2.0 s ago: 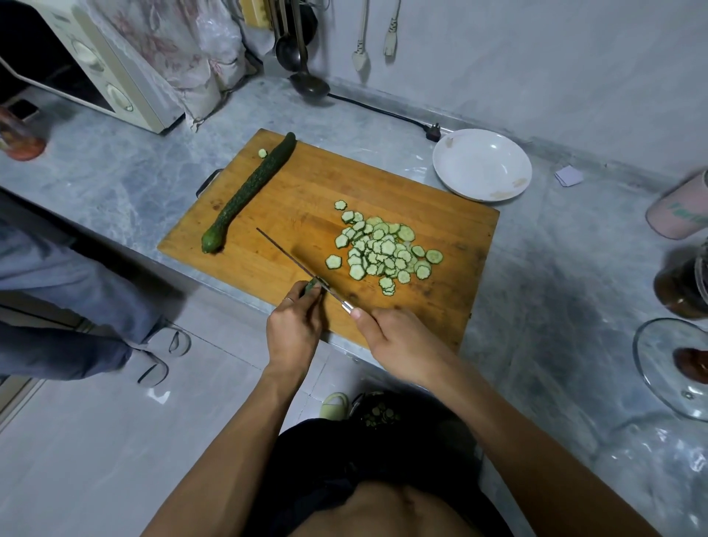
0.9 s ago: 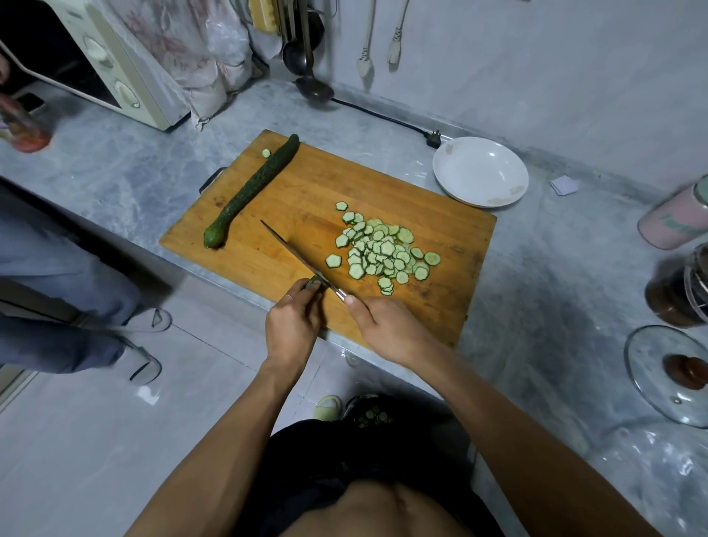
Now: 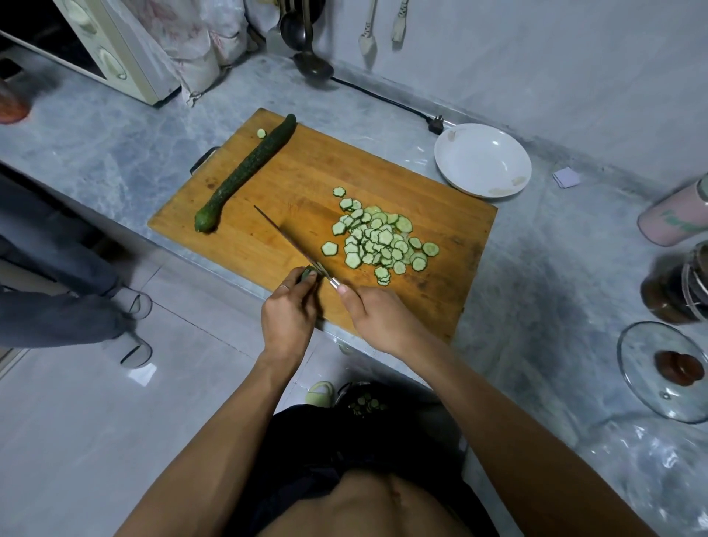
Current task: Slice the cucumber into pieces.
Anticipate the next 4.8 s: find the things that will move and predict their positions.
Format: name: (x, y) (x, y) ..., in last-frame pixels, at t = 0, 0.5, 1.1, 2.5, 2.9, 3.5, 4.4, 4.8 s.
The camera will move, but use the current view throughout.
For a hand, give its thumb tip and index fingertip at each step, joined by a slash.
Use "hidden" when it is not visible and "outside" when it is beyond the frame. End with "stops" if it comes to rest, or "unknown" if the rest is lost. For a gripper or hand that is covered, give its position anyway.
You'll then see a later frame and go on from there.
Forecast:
right hand: (340, 285)/(356, 317) (351, 297)/(377, 333) (341, 282)/(359, 317) (349, 271)/(364, 309) (358, 289)/(382, 325) (347, 298)/(373, 331) (345, 305)/(366, 345) (328, 293)/(346, 336)

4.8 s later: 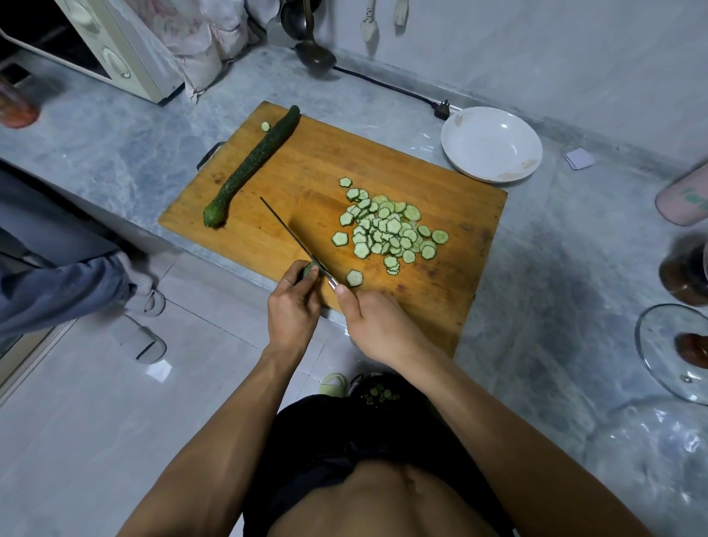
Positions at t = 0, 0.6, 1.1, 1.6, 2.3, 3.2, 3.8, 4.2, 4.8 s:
kitchen cleaver: (300, 242) (321, 227) (359, 245) (365, 245) (382, 252) (327, 226) (297, 260) (298, 256) (288, 240)
left hand: (310, 285)/(316, 278) (311, 274)/(311, 262) (361, 249)/(359, 246) (376, 239)/(377, 224) (367, 234)/(395, 232) (316, 274)/(310, 263) (307, 282)/(314, 267) (306, 282)/(316, 263) (302, 285)/(314, 273)
right hand: (338, 283)/(357, 325) (363, 262)/(387, 297) (388, 276)/(413, 275) (383, 271)/(408, 271) (392, 275)/(418, 267) (375, 271)/(400, 306) (350, 302)/(384, 329) (350, 299)/(381, 330) (330, 278)/(353, 311)

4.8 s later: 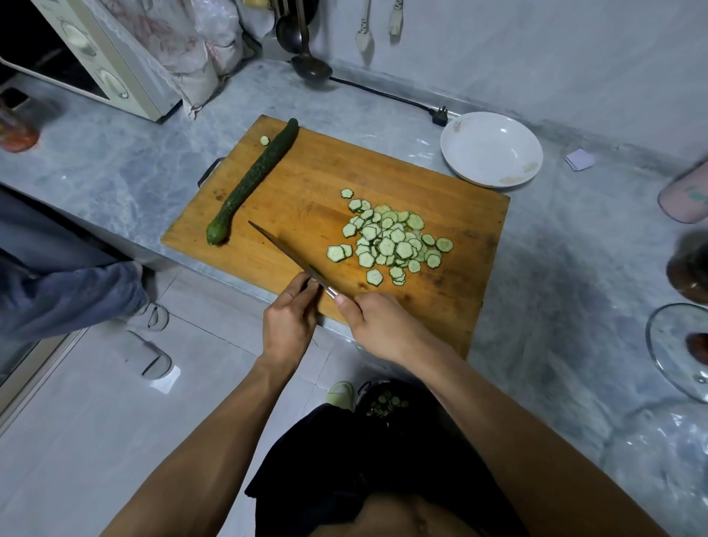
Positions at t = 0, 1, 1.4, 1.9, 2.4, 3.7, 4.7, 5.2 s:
kitchen cleaver: (294, 258) (299, 270) (301, 262) (306, 258) (327, 252) (299, 265) (302, 274) (296, 266)
right hand: (337, 294)/(362, 326) (350, 306)/(379, 341) (345, 294)/(367, 330) (350, 289)/(374, 325) (369, 290)/(395, 323) (343, 300)/(367, 335) (354, 313)/(379, 347) (341, 299)/(363, 331)

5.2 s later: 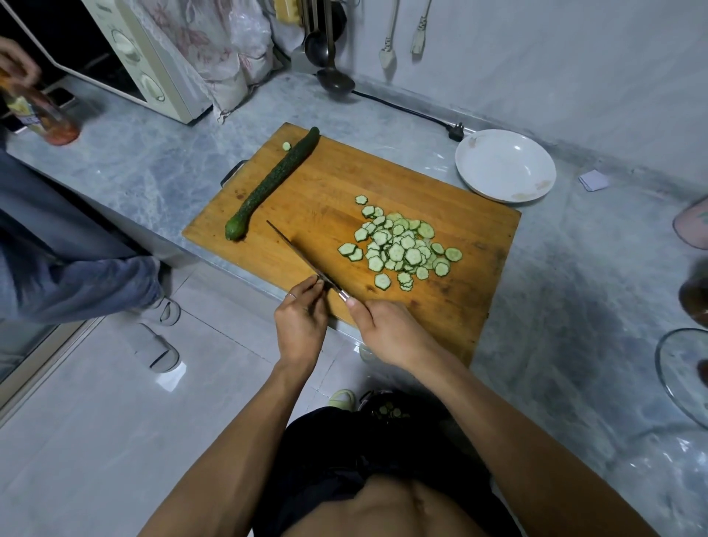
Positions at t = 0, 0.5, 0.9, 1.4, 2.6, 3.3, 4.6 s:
kitchen cleaver: (308, 261) (334, 251) (312, 269) (304, 263) (372, 275) (371, 275) (375, 250)
left hand: (320, 296)/(322, 283) (323, 291)/(321, 280) (320, 294)/(321, 286) (320, 296)/(322, 286) (369, 256)/(377, 248) (355, 254)/(378, 245) (310, 282)/(317, 268)
right hand: (349, 297)/(368, 329) (376, 289)/(397, 325) (360, 310)/(384, 344) (345, 296)/(370, 332) (392, 308)/(417, 302) (391, 310)/(417, 306) (409, 305)/(418, 345)

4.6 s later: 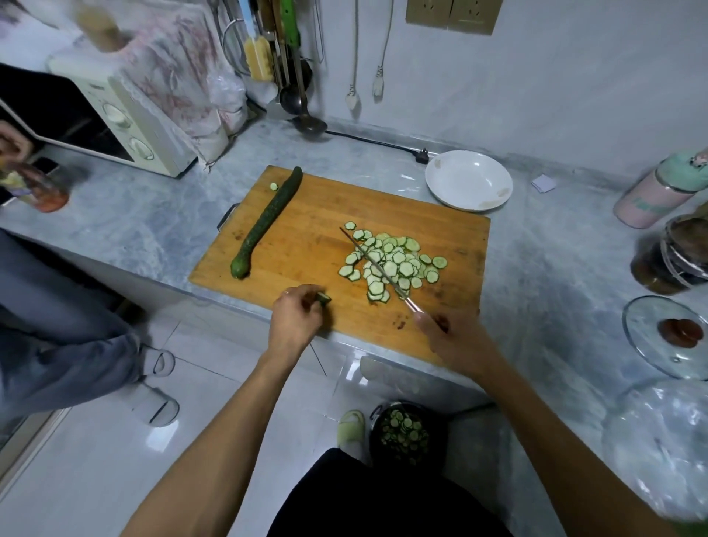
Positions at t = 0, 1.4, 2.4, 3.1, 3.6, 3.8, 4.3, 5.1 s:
kitchen cleaver: (377, 267) (324, 178) (325, 229) (311, 225) (333, 250) (364, 243) (361, 262) (318, 224)
long cucumber: (267, 219) (261, 222) (262, 253) (242, 265) (237, 267) (240, 269) (247, 269) (235, 266)
short cucumber end piece: (320, 299) (258, 182) stops
pile of cucumber slices: (393, 261) (393, 261) (393, 261) (393, 261) (393, 261) (407, 260) (397, 258) (403, 255)
left hand: (319, 304)/(323, 291) (280, 193)/(270, 193) (252, 234)/(243, 241) (296, 274)/(295, 259) (294, 272)/(302, 257) (297, 274)/(308, 258) (305, 274)/(315, 258) (295, 265)/(307, 248)
right hand: (414, 309)/(428, 342) (341, 205)/(348, 237) (346, 268)/(351, 304) (332, 257)/(332, 287) (358, 276)/(354, 308) (386, 269)/(382, 304) (394, 287)/(391, 321) (343, 254)/(359, 283)

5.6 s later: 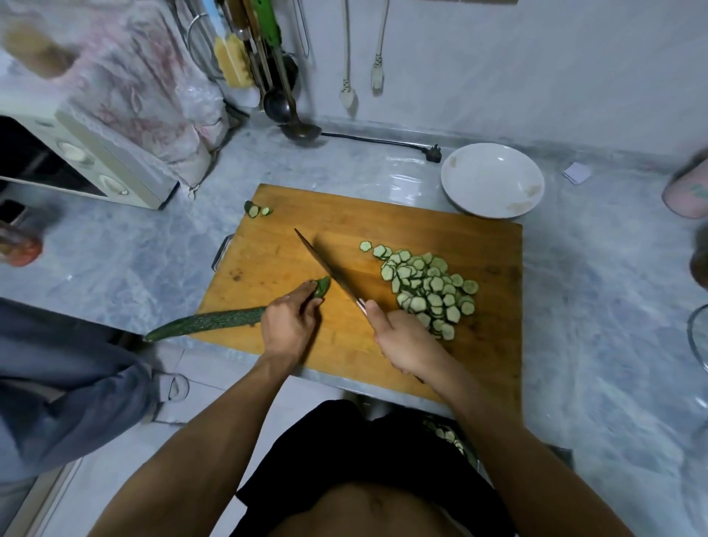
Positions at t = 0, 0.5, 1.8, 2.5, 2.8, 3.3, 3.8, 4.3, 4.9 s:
kitchen cleaver: (331, 270) (315, 279) (349, 238) (340, 247) (339, 277) (341, 285) (328, 306) (326, 300) (318, 281)
long cucumber: (239, 318) (239, 317) (227, 320) (235, 318) (251, 326) stops
left hand: (317, 298)/(314, 284) (313, 298)/(310, 287) (299, 247)/(304, 248) (308, 303)/(307, 291) (323, 315)/(328, 303) (334, 314)/(330, 304) (327, 322)/(332, 313) (327, 321)/(332, 310) (329, 317)/(330, 306)
right hand: (366, 297)/(381, 345) (355, 309)/(376, 356) (382, 262)/(391, 312) (374, 275)/(384, 322) (376, 306)/(385, 350) (375, 319)/(390, 365) (370, 341)/(391, 387) (365, 334)/(385, 384) (353, 318)/(362, 363)

